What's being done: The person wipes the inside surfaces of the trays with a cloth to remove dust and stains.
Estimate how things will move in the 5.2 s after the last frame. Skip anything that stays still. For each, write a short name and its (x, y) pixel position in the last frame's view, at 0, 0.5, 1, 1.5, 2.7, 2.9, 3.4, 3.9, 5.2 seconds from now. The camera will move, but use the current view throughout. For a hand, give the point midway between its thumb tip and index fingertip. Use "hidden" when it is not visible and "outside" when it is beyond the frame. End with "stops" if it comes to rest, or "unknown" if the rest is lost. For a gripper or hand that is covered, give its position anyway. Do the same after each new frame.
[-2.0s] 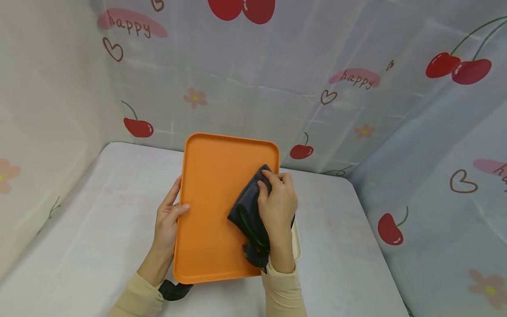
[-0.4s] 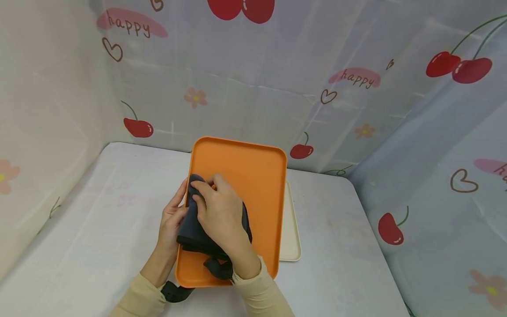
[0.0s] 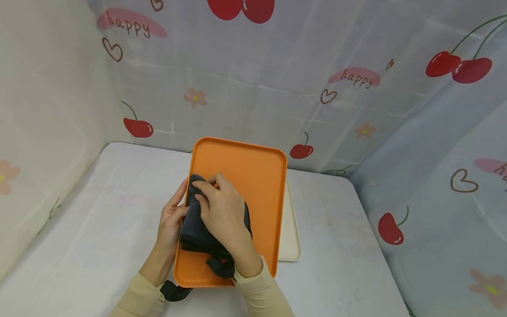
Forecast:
orange rectangular tray: (234, 211) (231, 211) (222, 206) (219, 205) (221, 205) (222, 205) (227, 208) (234, 212) (226, 207)
folded dark gray cloth: (208, 220) (216, 218) (237, 217) (258, 218) (248, 224) (243, 224) (225, 224) (209, 227) (231, 227)
left hand: (192, 192) (190, 190) (182, 187) (181, 186) (183, 187) (183, 187) (189, 189) (195, 193) (185, 188)
right hand: (197, 188) (208, 187) (237, 184) (263, 186) (253, 190) (247, 191) (224, 190) (200, 195) (229, 194)

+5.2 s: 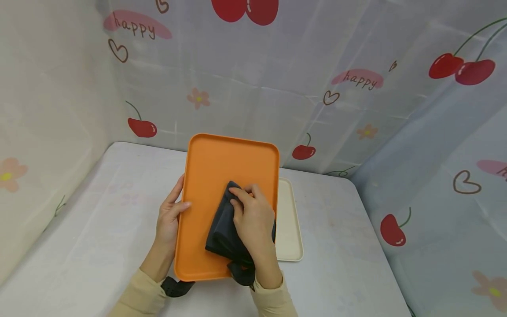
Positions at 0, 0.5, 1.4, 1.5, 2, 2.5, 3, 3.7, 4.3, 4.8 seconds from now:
orange rectangular tray: (229, 207) (224, 203) (224, 204) (225, 203) (227, 206) (228, 206) (228, 206) (231, 206) (228, 203) (221, 200)
folded dark gray cloth: (234, 226) (259, 226) (255, 229) (251, 229) (231, 231) (212, 232) (203, 234) (205, 233) (224, 233) (253, 232)
right hand: (232, 194) (263, 195) (260, 196) (257, 196) (231, 197) (204, 200) (192, 204) (194, 202) (220, 201) (257, 199)

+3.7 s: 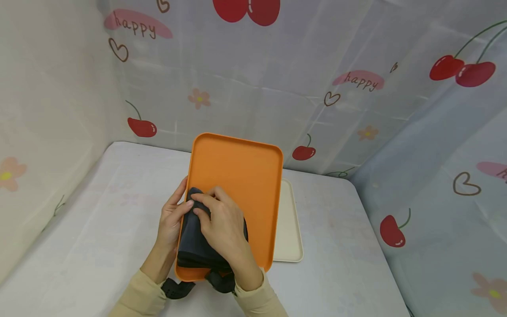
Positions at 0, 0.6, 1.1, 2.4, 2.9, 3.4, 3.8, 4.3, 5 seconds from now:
orange rectangular tray: (231, 207) (228, 204) (221, 201) (224, 203) (226, 205) (229, 206) (229, 206) (227, 205) (220, 201)
folded dark gray cloth: (205, 234) (225, 234) (254, 233) (239, 238) (215, 244) (199, 254) (200, 254) (213, 249) (256, 244)
left hand: (191, 188) (187, 185) (181, 183) (184, 184) (187, 185) (188, 185) (187, 185) (185, 184) (181, 184)
right hand: (194, 203) (221, 202) (258, 200) (239, 205) (208, 212) (186, 221) (187, 221) (207, 215) (259, 211)

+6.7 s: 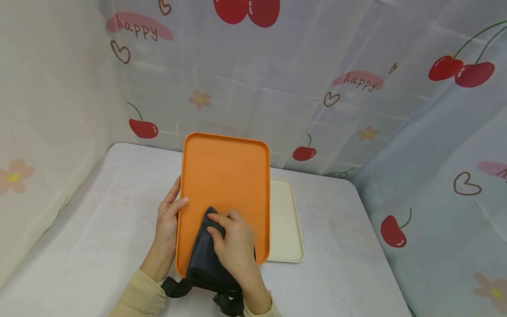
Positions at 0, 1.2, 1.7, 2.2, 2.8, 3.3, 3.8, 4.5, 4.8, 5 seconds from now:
orange rectangular tray: (225, 203) (227, 203) (221, 199) (217, 197) (217, 198) (219, 199) stops
folded dark gray cloth: (215, 256) (203, 263) (228, 259) (253, 255) (254, 256) (246, 260) (221, 266) (197, 278) stops
left hand: (187, 185) (185, 185) (180, 183) (176, 182) (177, 182) (179, 183) stops
right hand: (209, 222) (194, 231) (226, 226) (256, 222) (258, 223) (248, 226) (220, 232) (181, 246) stops

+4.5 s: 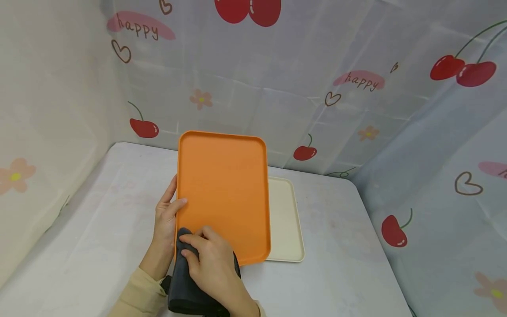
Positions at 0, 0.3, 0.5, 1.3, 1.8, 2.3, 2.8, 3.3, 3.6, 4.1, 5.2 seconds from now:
folded dark gray cloth: (198, 277) (199, 278) (199, 278) (231, 265) (259, 258) (256, 259) (251, 261) (228, 267) (215, 271) (200, 284) (202, 289)
right hand: (182, 246) (183, 246) (184, 246) (226, 234) (261, 227) (259, 226) (254, 228) (227, 235) (209, 241) (182, 253) (182, 263)

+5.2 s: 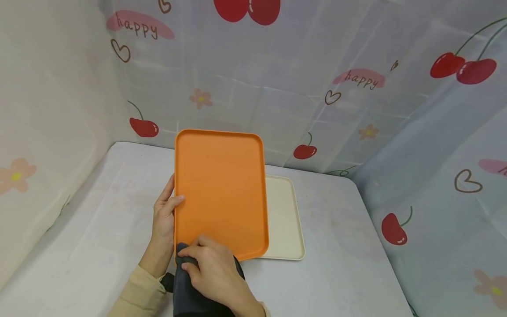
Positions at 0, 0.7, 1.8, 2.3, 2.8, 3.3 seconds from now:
orange rectangular tray: (221, 197) (221, 196) (220, 196) (217, 197) (200, 196) (192, 201)
folded dark gray cloth: (203, 287) (218, 287) (264, 270) (265, 267) (316, 252) (334, 241)
left hand: (182, 183) (181, 182) (181, 182) (179, 182) (164, 180) (163, 181)
right hand: (182, 261) (200, 263) (261, 243) (264, 239) (322, 223) (335, 214)

